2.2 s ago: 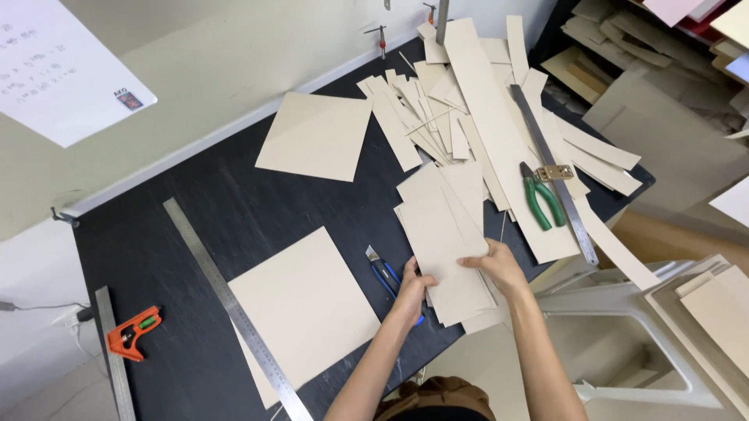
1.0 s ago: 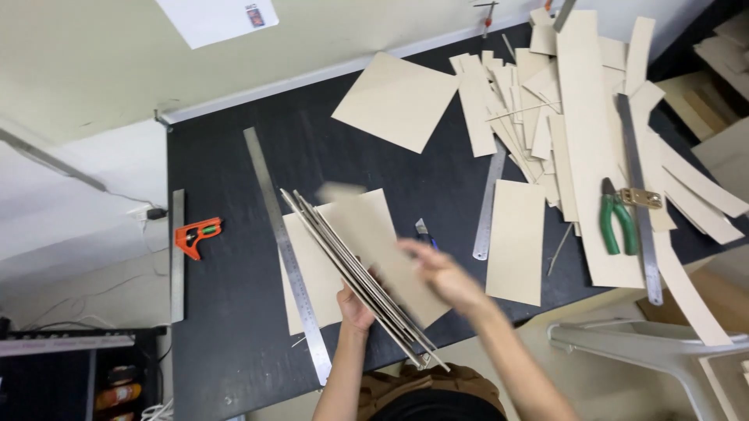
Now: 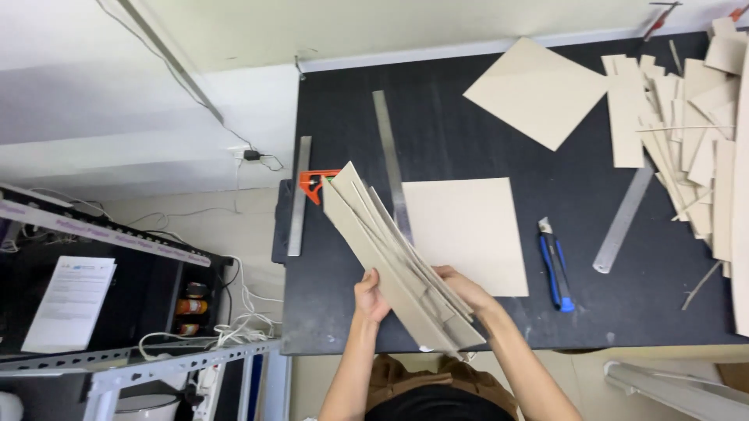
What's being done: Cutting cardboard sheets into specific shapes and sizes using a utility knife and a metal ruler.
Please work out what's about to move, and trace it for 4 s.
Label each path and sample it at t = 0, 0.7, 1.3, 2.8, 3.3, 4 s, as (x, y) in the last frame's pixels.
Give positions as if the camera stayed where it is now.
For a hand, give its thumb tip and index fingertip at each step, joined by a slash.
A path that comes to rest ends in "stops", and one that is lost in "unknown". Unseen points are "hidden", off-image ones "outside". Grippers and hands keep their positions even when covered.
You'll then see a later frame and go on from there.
stack of rectangular cardboard pieces: (396, 262) (320, 253) (331, 311) (332, 292) (340, 298) (325, 304)
left hand: (379, 265)/(384, 251) (328, 289)/(330, 262) (284, 307)/(273, 252) (287, 274)/(282, 238) (291, 294)/(276, 248) (315, 290)/(265, 273)
right hand: (418, 285)/(403, 276) (356, 309)/(394, 284) (381, 344)/(399, 317) (373, 334)/(406, 307) (380, 343)/(392, 325) (328, 296)/(326, 283)

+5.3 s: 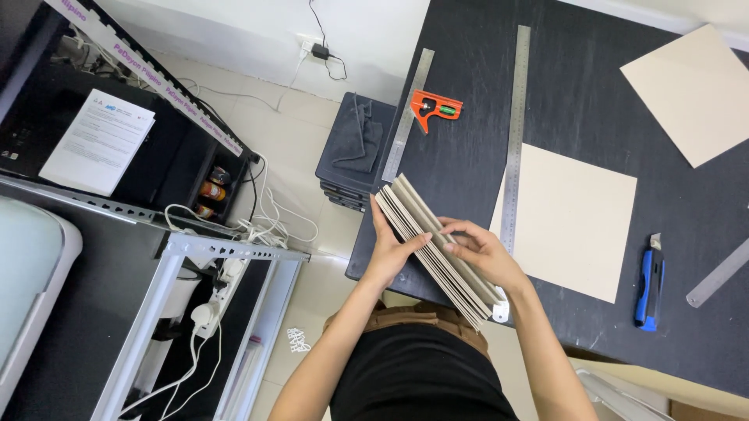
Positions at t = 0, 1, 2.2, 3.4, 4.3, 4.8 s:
left hand: (435, 235)/(370, 194) (433, 235)/(369, 194) (432, 235)/(367, 195) (424, 245)/(370, 194) stops
right hand: (444, 248)/(439, 230) (440, 253)/(440, 236) (433, 262)/(432, 245) (434, 264)/(433, 248) (428, 273)/(427, 256) (432, 258)/(422, 253)

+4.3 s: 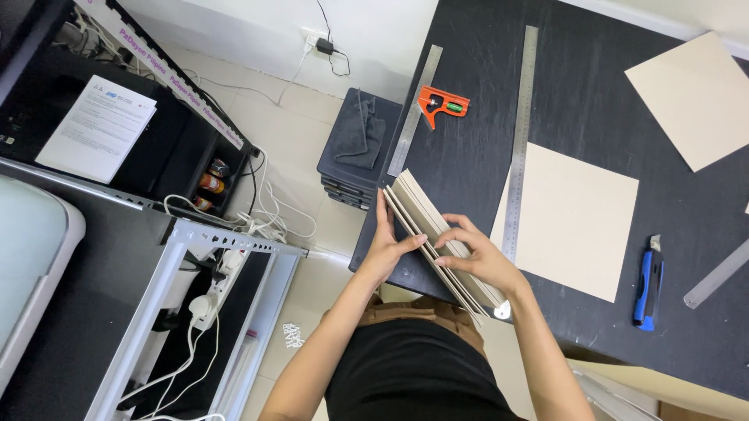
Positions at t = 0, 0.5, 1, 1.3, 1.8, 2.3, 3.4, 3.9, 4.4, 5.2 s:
stack of rectangular cardboard pieces: (445, 246) (438, 245) (414, 241) (468, 244) (738, 321) (717, 315) stops
long metal ruler: (517, 171) (517, 171) (517, 171) (517, 171) (517, 171) (515, 181) (618, 185) (618, 185) (570, 161) (528, 145)
orange combination square: (439, 105) (439, 105) (439, 105) (439, 105) (439, 105) (439, 105) (460, 192) (501, 241) (418, 219) (349, 152)
blue utility knife: (648, 284) (648, 284) (648, 284) (648, 284) (648, 284) (648, 284) (695, 280) (625, 246) (587, 233) (540, 133)
left hand: (430, 237)/(378, 187) (430, 241)/(379, 191) (420, 234)/(382, 195) (407, 210)/(375, 198) (441, 212)/(427, 190) (429, 143)/(414, 117) (452, 164)/(455, 170) (520, 212)/(509, 217) (430, 185)/(428, 196) (368, 137)/(361, 141)
right hand: (436, 266)/(435, 249) (441, 251)/(431, 246) (443, 261)/(438, 218) (501, 263)/(525, 227) outside (492, 247)/(501, 222) (652, 283)/(685, 294) (608, 258)/(614, 257) (571, 240)/(572, 245) (524, 151)/(552, 141)

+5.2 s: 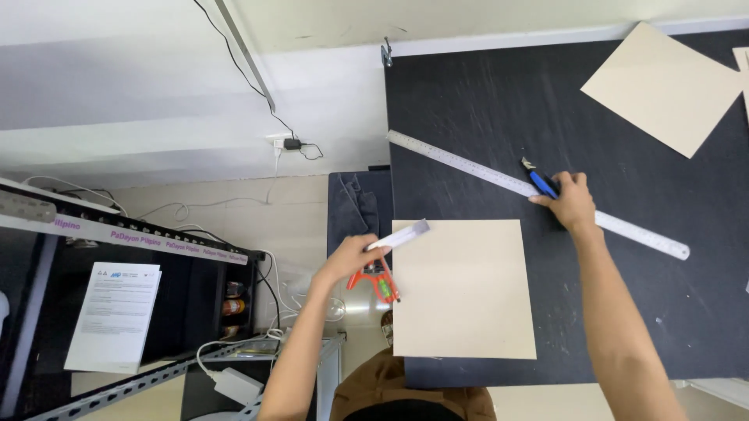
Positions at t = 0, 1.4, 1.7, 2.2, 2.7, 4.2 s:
square cardboard sheet: (462, 289) (462, 289) (462, 289) (462, 289) (462, 289) (478, 280)
long metal ruler: (534, 193) (568, 161) stops
orange combination square: (374, 275) (367, 253) (368, 256) (364, 249) (369, 351) (350, 369)
blue utility knife: (543, 185) (433, 242) (425, 240) (460, 282) (465, 279) (526, 219)
left hand: (387, 254)/(380, 257) (392, 229)/(385, 222) (390, 228)/(385, 222) (389, 223)/(382, 209) (398, 319)/(378, 283) (382, 336)/(372, 325)
right hand: (532, 199)/(554, 180) (435, 256)/(442, 231) (431, 251)/(433, 228) (460, 300)/(468, 280) (462, 296)/(475, 273) (522, 248)/(522, 229)

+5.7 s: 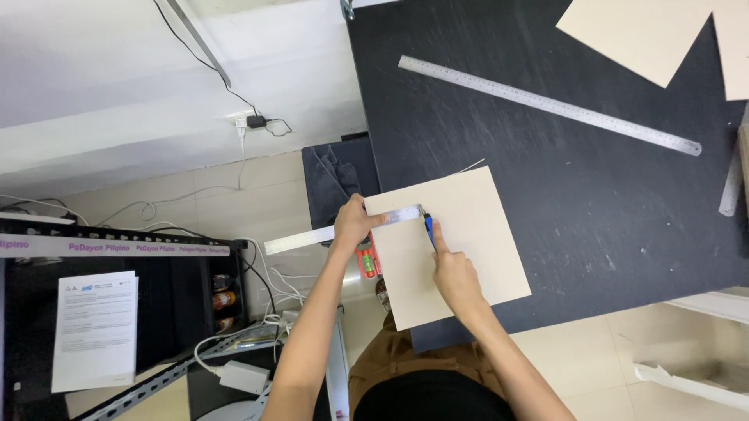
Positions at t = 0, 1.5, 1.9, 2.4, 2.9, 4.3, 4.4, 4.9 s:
square cardboard sheet: (446, 248) (446, 248) (459, 242) (463, 204) (466, 170) (465, 110) stops
square cardboard sheet: (638, 28) (638, 28) (638, 28) (638, 28) outside (443, 272) stops
orange combination square: (366, 254) (376, 313) (376, 315) (391, 279) (406, 244) (361, 257) stops
blue utility knife: (431, 232) (444, 284) (474, 310) (709, 114) (680, 60) (498, 202) (487, 217) (427, 244)
left hand: (387, 220)/(368, 208) (403, 274)/(375, 249) (401, 281)/(385, 253) unknown
right hand: (436, 257)/(433, 224) (452, 319)/(448, 281) (482, 331)/(475, 285) (662, 122)/(678, 132) (639, 72)/(667, 72) (491, 224)/(501, 211) (484, 236)/(491, 219) (431, 270)/(432, 236)

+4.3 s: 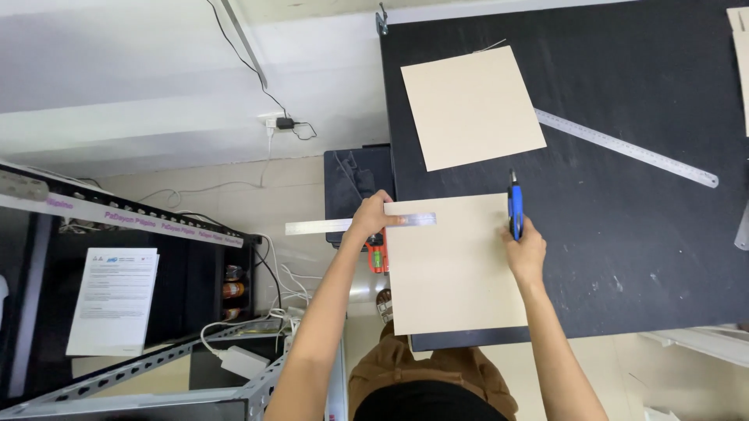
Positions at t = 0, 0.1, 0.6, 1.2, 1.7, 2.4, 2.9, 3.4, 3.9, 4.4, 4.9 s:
square cardboard sheet: (456, 264) (453, 263) (455, 263) (458, 266) (473, 253) (477, 245) (470, 247) (460, 279) stops
long metal ruler: (603, 139) (603, 139) (603, 139) (603, 139) (613, 134) (608, 159) (692, 213) (503, 354) (510, 382) (511, 384) (525, 350)
orange combination square: (377, 249) (377, 250) (379, 251) (378, 251) (382, 254) (388, 255) (379, 256) (371, 283) stops
blue utility knife: (515, 208) (502, 221) (443, 238) (584, 244) (589, 265) stops
left hand: (406, 224)/(393, 207) (405, 224)/(392, 208) (407, 223)/(392, 208) (406, 222)/(392, 207) (406, 219)/(395, 207) (407, 217)/(394, 204) (392, 217)/(391, 207) (383, 240)/(386, 228) stops
right hand: (506, 229)/(517, 218) (498, 239)/(506, 224) (445, 262)/(448, 231) (590, 235)/(608, 233) (588, 149)/(606, 139) (589, 167)/(605, 160) (739, 304)/outside outside outside (515, 420)/outside (541, 406)/(549, 405)

